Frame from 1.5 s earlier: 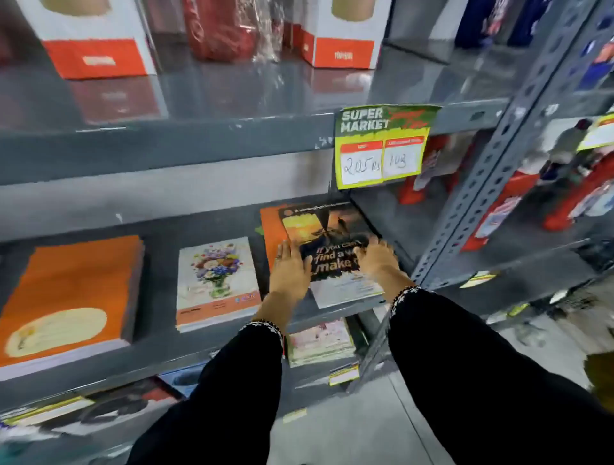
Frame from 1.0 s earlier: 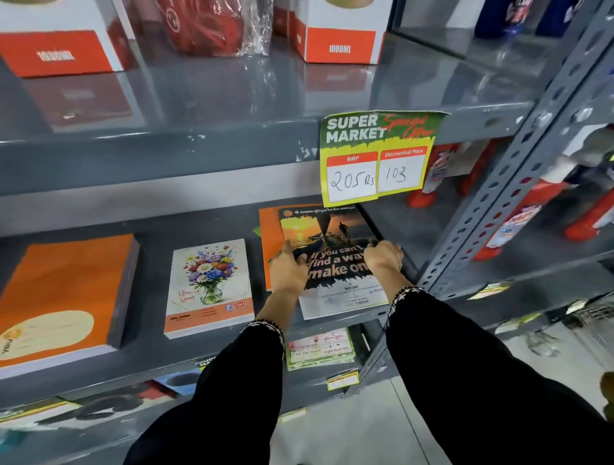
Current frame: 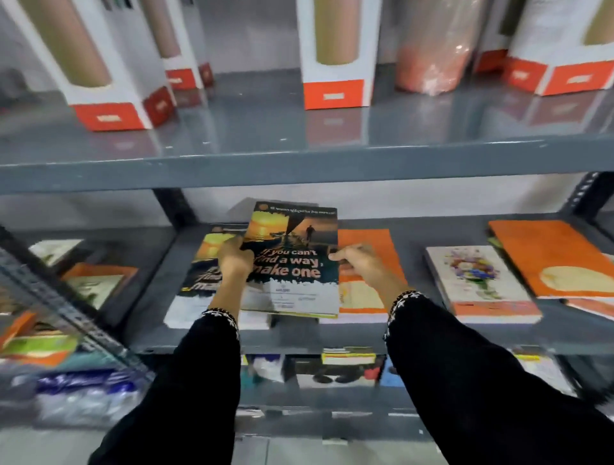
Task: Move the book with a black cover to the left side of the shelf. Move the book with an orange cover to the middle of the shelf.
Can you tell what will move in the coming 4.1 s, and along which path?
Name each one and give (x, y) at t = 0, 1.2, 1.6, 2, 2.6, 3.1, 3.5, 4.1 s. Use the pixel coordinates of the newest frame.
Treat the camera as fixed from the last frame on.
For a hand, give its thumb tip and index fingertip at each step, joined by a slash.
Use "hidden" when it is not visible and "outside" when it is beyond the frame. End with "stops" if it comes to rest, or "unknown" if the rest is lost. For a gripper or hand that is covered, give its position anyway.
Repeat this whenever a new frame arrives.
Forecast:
black book with a slogan cover: (291, 259) (225, 274) stops
orange book: (552, 257) (552, 257) (574, 254) (568, 253) (514, 243) (368, 257) (362, 262) (356, 263)
floral book: (595, 305) (595, 305) (595, 305) (595, 305) (595, 305) (595, 305) (595, 305) (594, 283)
left hand: (241, 254)/(240, 241) (369, 238)/(366, 226) (519, 254)/(509, 253) (544, 262)/(517, 258) (469, 242)/(478, 230) (331, 260)/(339, 254) (349, 265)/(338, 251) (564, 274)/(553, 268)
right hand: (332, 260)/(335, 260) (419, 243)/(416, 245) (593, 262)/(586, 263) (600, 276)/outside (554, 251)/(551, 255) (401, 268)/(402, 266) (420, 259)/(431, 268) outside

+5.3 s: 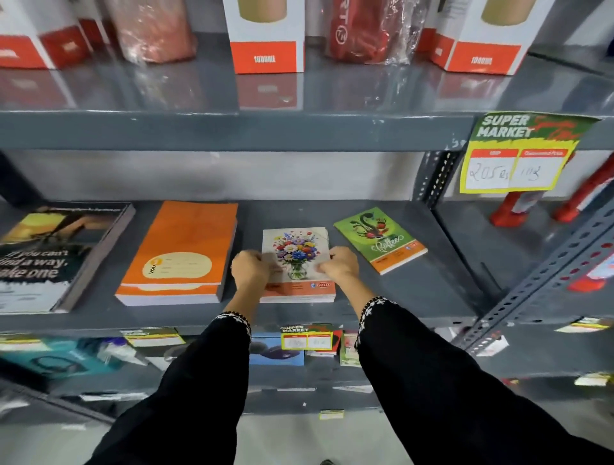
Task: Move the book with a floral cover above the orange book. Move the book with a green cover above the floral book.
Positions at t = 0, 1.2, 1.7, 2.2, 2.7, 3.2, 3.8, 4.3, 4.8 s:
green Coffee book: (379, 239) (384, 248) (311, 244) (293, 255) stops
left hand: (262, 259)/(265, 263) (366, 257)/(361, 261) (273, 254)/(278, 254) (256, 278)/(265, 283) (254, 283)/(260, 275) (259, 296)/(263, 285) (261, 295)/(263, 289) (257, 290)/(263, 284) (258, 291)/(260, 282)
right hand: (316, 268)/(321, 271) (422, 267)/(426, 270) (334, 267)/(340, 270) (333, 275)/(330, 282) (325, 297)/(321, 271) (328, 294)/(327, 277) (326, 293)/(327, 278) (330, 293)/(329, 286) (331, 297)/(328, 281)

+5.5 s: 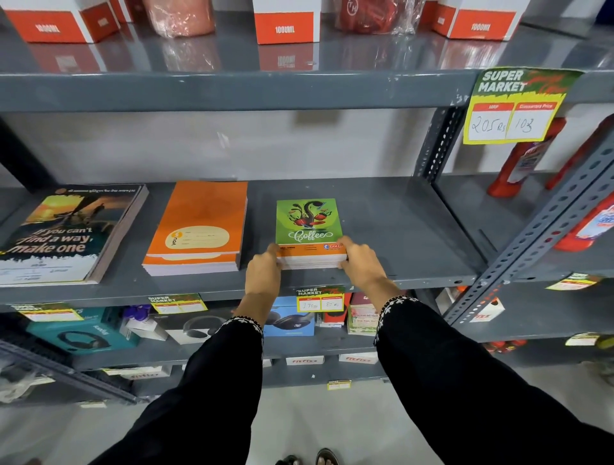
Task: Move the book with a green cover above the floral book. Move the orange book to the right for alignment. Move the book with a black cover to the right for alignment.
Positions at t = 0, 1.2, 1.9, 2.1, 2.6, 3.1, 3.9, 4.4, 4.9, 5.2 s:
black book with a slogan cover: (65, 233) (65, 233) (65, 233) (65, 233) (65, 233) (65, 233) (65, 233) (65, 233) (75, 233) (79, 232)
left hand: (278, 261)/(276, 249) (281, 256)/(279, 244) (270, 261)/(278, 240) (254, 252)/(252, 229) (144, 267)/(160, 245) (141, 263)/(152, 255) (142, 265)/(149, 260) (118, 260)/(121, 241) outside outside
right hand: (346, 262)/(339, 242) (338, 258)/(339, 241) (333, 258)/(340, 233) (307, 248)/(315, 224) (221, 265)/(234, 245) (226, 259)/(234, 251) (226, 259)/(231, 248) (199, 254)/(210, 227) (61, 283)/(76, 256) (68, 276)/(77, 255)

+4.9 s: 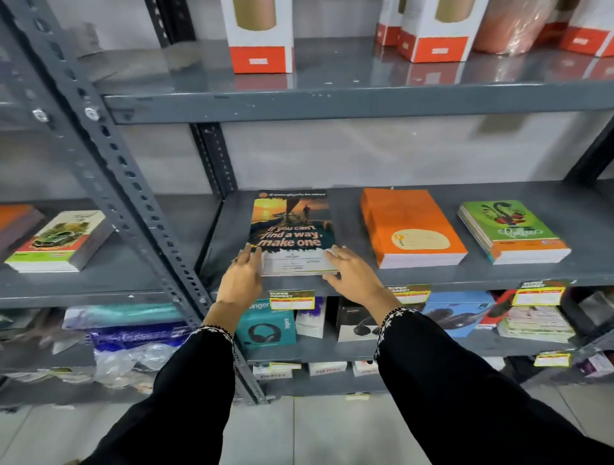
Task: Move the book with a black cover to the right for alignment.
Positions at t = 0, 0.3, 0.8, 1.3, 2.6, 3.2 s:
left hand: (251, 273)/(258, 247) (247, 270)/(256, 262) (246, 265)/(254, 258) (234, 273)/(249, 260) (235, 270)/(246, 270) (232, 274)/(245, 270)
right hand: (326, 271)/(327, 248) (325, 265)/(321, 248) (323, 262)/(318, 245) (335, 264)/(319, 246) (334, 267)/(333, 260) (344, 266)/(335, 255)

